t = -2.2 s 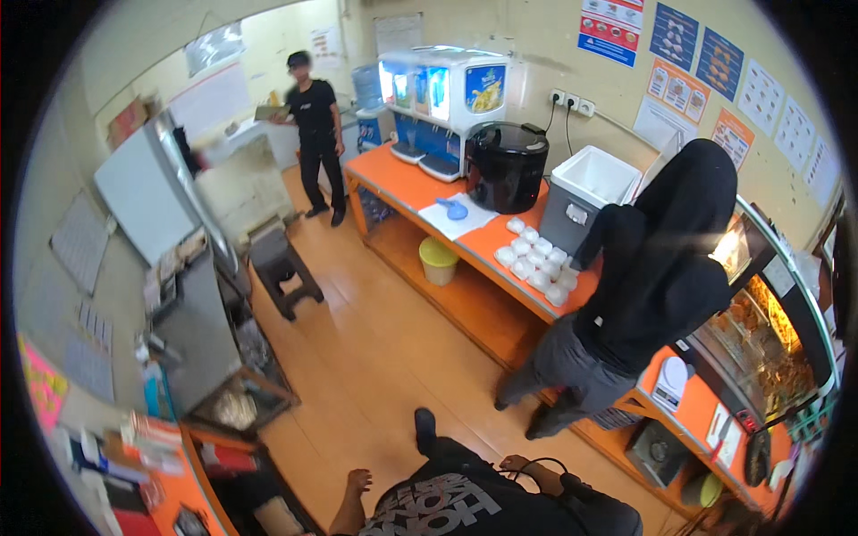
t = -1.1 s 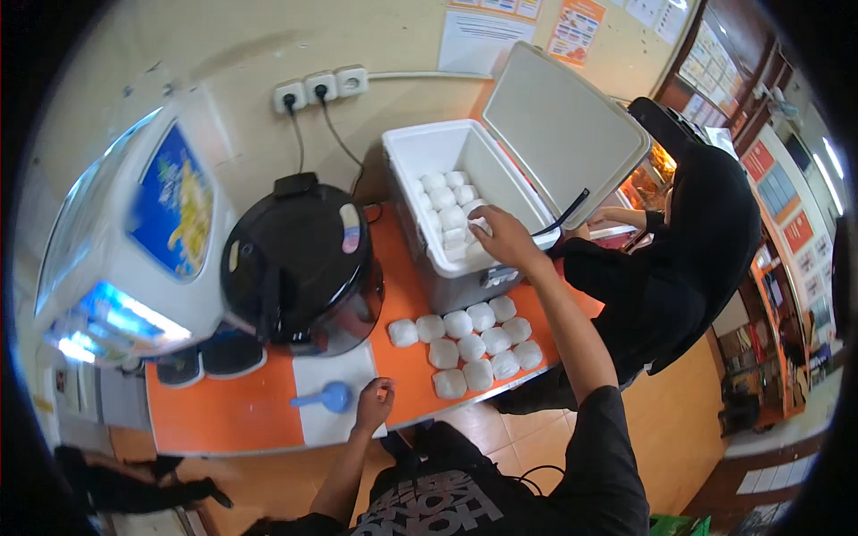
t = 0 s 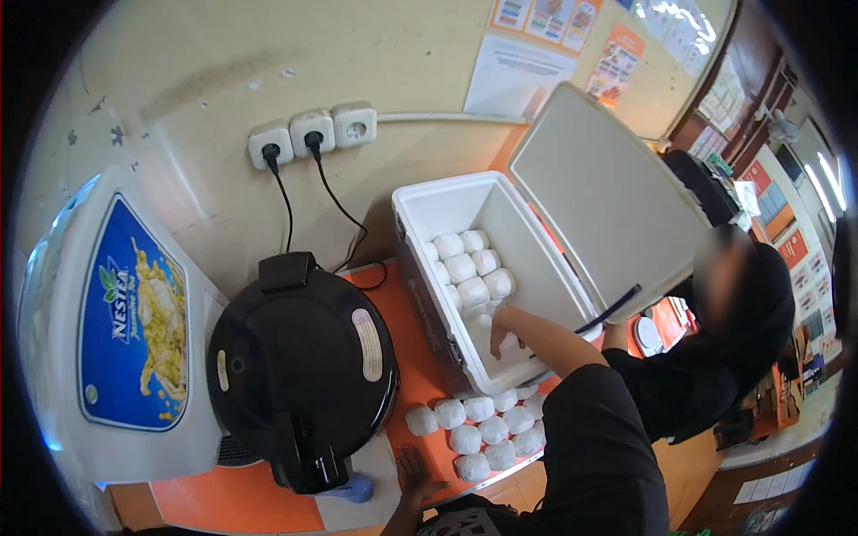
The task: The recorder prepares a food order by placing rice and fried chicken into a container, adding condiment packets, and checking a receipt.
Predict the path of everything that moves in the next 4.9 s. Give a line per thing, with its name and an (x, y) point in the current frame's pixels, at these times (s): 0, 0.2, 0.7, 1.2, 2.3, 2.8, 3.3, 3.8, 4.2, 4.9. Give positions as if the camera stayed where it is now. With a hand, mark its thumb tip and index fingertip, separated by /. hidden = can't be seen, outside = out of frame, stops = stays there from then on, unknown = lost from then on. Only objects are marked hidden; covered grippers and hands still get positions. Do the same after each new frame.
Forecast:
paper-wrapped rice ball: (484, 319) (486, 311) (499, 530) outside (730, 422) (745, 379) (741, 328) (717, 267) (693, 258) hidden
left hand: (449, 484)/(414, 450) (448, 476)/(411, 439) (434, 462)/(417, 440) (614, 529)/(611, 530) (735, 416)/(730, 407) (750, 372)/(742, 366) (745, 320)/(735, 317) (673, 353)/(663, 358) (685, 367)/(682, 371) (694, 356)/(689, 360)
right hand: (483, 348)/(501, 331) (484, 334)/(499, 313) outside/(490, 520) outside/(620, 534) (732, 421)/(730, 412) (747, 378)/(743, 372) (742, 326)/(738, 323) (718, 265)/(713, 262) (694, 260)/(692, 255) (709, 262)/(708, 257)

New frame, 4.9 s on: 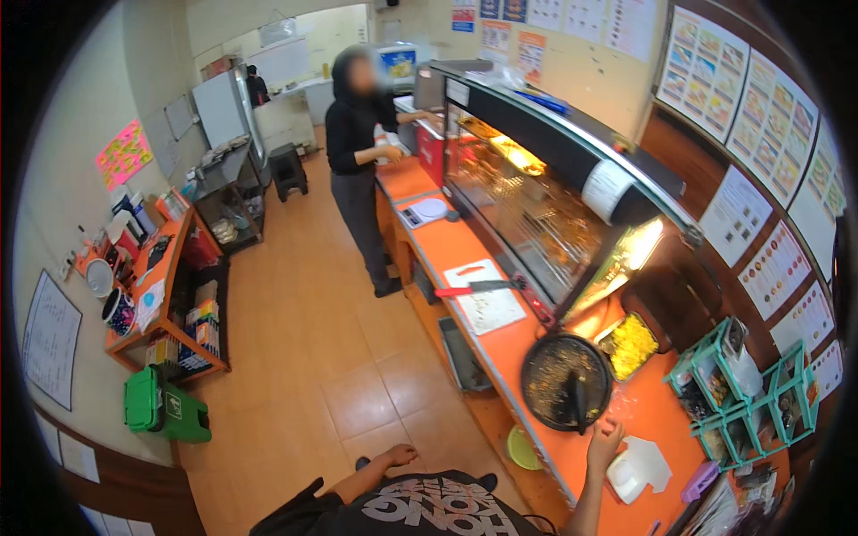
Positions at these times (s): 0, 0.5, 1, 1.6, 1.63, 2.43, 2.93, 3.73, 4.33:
left hand: (420, 455)/(417, 456) (279, 478)/(284, 481) (305, 487)/(309, 490) (212, 308)/(233, 315) (207, 304)/(229, 312) (181, 239)/(191, 250) (200, 194)/(202, 206) (262, 143)/(266, 139) (346, 132)/(344, 144)
right hand: (598, 425)/(608, 422) (331, 404)/(336, 393) (283, 419)/(289, 416) (203, 346)/(228, 352) (200, 342)/(226, 347) (184, 277)/(195, 278) (186, 215)/(188, 220) (250, 152)/(256, 144) (348, 125)/(362, 120)

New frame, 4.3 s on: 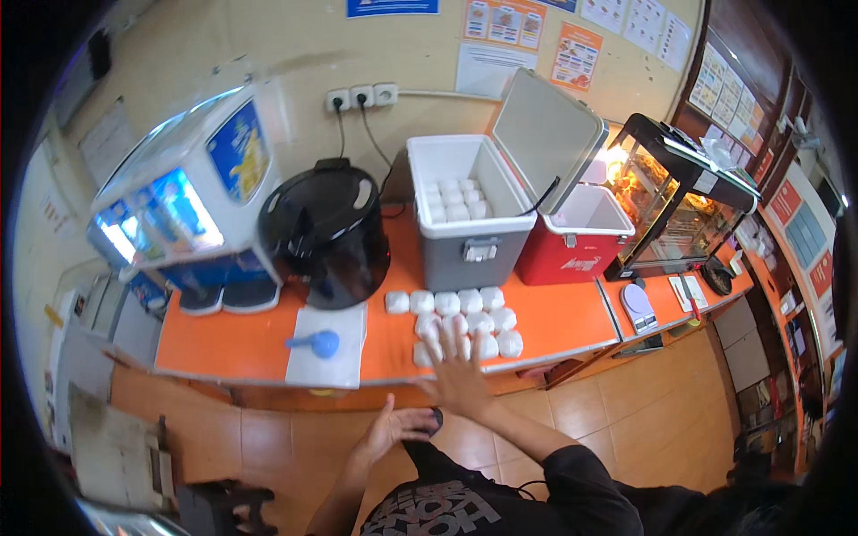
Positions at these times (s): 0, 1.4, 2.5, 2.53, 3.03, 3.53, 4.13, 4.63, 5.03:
paper-wrapped rice ball: (479, 209) (475, 183) (462, 429) (466, 427) (600, 469) (636, 464) (719, 408) (758, 395) (761, 368)
left hand: (386, 396)/(426, 410) (394, 333)/(383, 318) (465, 366)/(460, 345) (476, 371)/(471, 350) (597, 477)/(597, 462) (608, 462)/(615, 456) (711, 410)/(715, 408) (741, 384)/(737, 390) (658, 369)/(651, 370)
right hand: (413, 382)/(425, 338) (474, 214)/(486, 182) (454, 426)/(466, 419) (464, 425)/(475, 418) (603, 466)/(593, 461) (665, 468)/(657, 468) (715, 405)/(709, 408) (755, 394)/(751, 396) (762, 366)/(757, 367)

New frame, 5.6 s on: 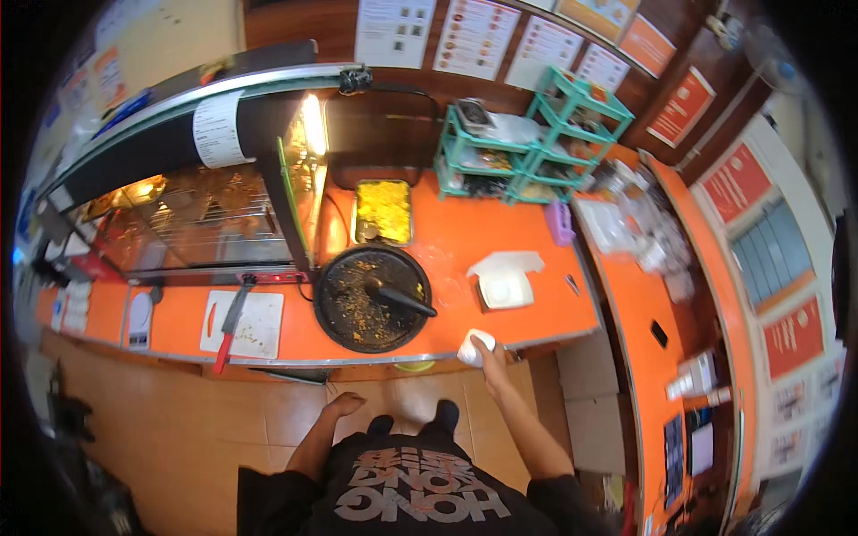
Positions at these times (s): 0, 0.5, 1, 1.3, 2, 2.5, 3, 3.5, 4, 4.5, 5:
paper-wrapped rice ball: (475, 347) (426, 299) (449, 328) (456, 331) (458, 351) (471, 371) (520, 459) (519, 492) (515, 453) (534, 374) (531, 336)
clear plastic clamshell container: (440, 275) (440, 275) (440, 275) (440, 275) (470, 345) (490, 383) (533, 467) (549, 501) (549, 463) (565, 377) (557, 329)
left hand: (363, 402)/(361, 404) (386, 478)/(388, 483) (448, 346)/(442, 343) (447, 340)/(443, 344) (449, 350)/(450, 361) (474, 367)/(456, 361) (514, 467)/(493, 460) (517, 512)/(498, 502) (529, 475)/(501, 471) (548, 395)/(513, 390) (540, 354)/(518, 345)
right hand: (473, 338)/(479, 336) (421, 305)/(436, 290) (445, 342)/(446, 316) (457, 324)/(458, 302) (452, 337)/(458, 336) (443, 354)/(461, 362) (494, 445)/(476, 448) (539, 469)/(525, 474) (532, 433)/(505, 429) (555, 353)/(538, 350) (546, 330)/(533, 325)

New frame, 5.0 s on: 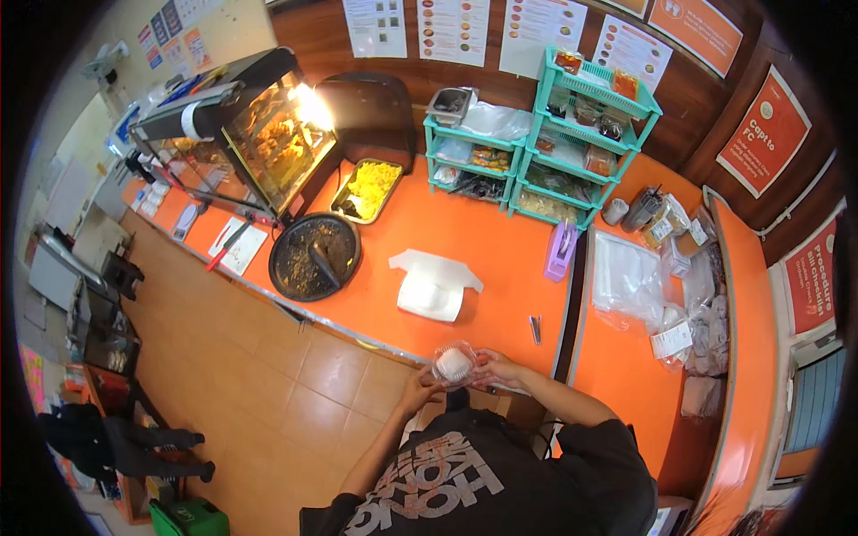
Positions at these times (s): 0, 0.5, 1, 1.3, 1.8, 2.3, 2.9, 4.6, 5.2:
paper-wrapped rice ball: (453, 363) (460, 348) (452, 338) (454, 340) (448, 349) (446, 345) (447, 342) (439, 328) (449, 327)
clear plastic clamshell container: (453, 364) (459, 352) (452, 342) (453, 342) (448, 351) (445, 347) (447, 344) (440, 330) (448, 329)
small purple stapler: (535, 328) (524, 320) (526, 326) (491, 363) (493, 352) (482, 358) (467, 371) (465, 360) (477, 329)
left hand: (444, 386)/(436, 364) (464, 376)/(460, 374) (456, 370)/(459, 369) (457, 370)/(461, 370) (428, 370)/(432, 369) (444, 374)/(449, 372) (454, 370)/(455, 373) (454, 355)/(459, 360) (430, 350)/(427, 348)
right hand: (473, 366)/(469, 355) (511, 331)/(518, 319) (523, 332)/(527, 318) (489, 364)/(482, 358) (474, 345)/(478, 351) (465, 360)/(465, 364) (460, 373)/(455, 374) (458, 360)/(453, 365) (462, 343)/(469, 347)

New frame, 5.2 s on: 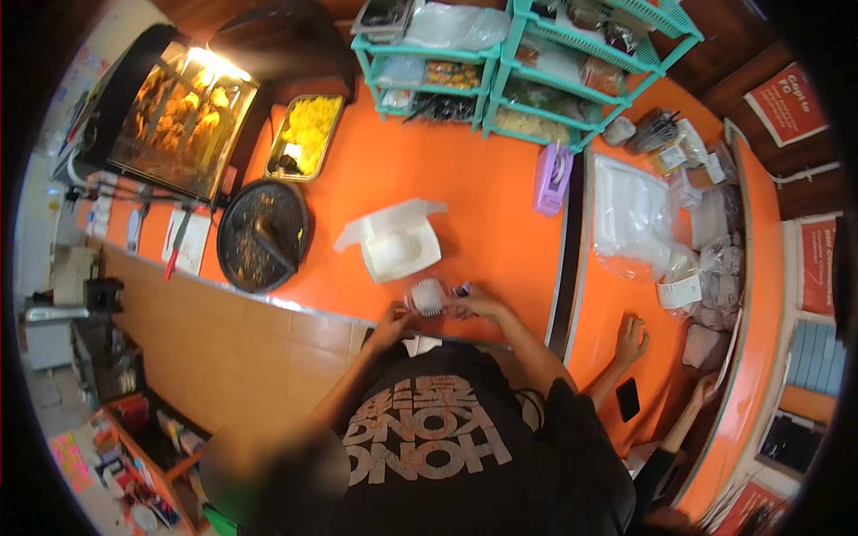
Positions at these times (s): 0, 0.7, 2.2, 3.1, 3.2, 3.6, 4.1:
paper-wrapped rice ball: (428, 296) (476, 176) (437, 181) stops
clear plastic clamshell container: (428, 297) (476, 177) (437, 184) stops
small purple stapler: (461, 291) (533, 233) hidden hidden hidden hidden hidden
white and red paper takeaway box: (398, 245) (399, 249) (339, 247) stops
clear plastic glove: hidden hidden (67, 130) (82, 113) (85, 104) (82, 88) (111, 71)
left hand: (412, 311)/(410, 305) (382, 264)/(391, 288) (244, 329)/(245, 335) (193, 306)/(198, 304) (190, 297)/(194, 295) (159, 260)/(164, 260) (189, 273)/(194, 275)
right hand: (447, 302)/(455, 302) (528, 216)/(524, 223) (308, 331)/(313, 339) (53, 159)/(55, 151) (53, 151)/(55, 145) unknown

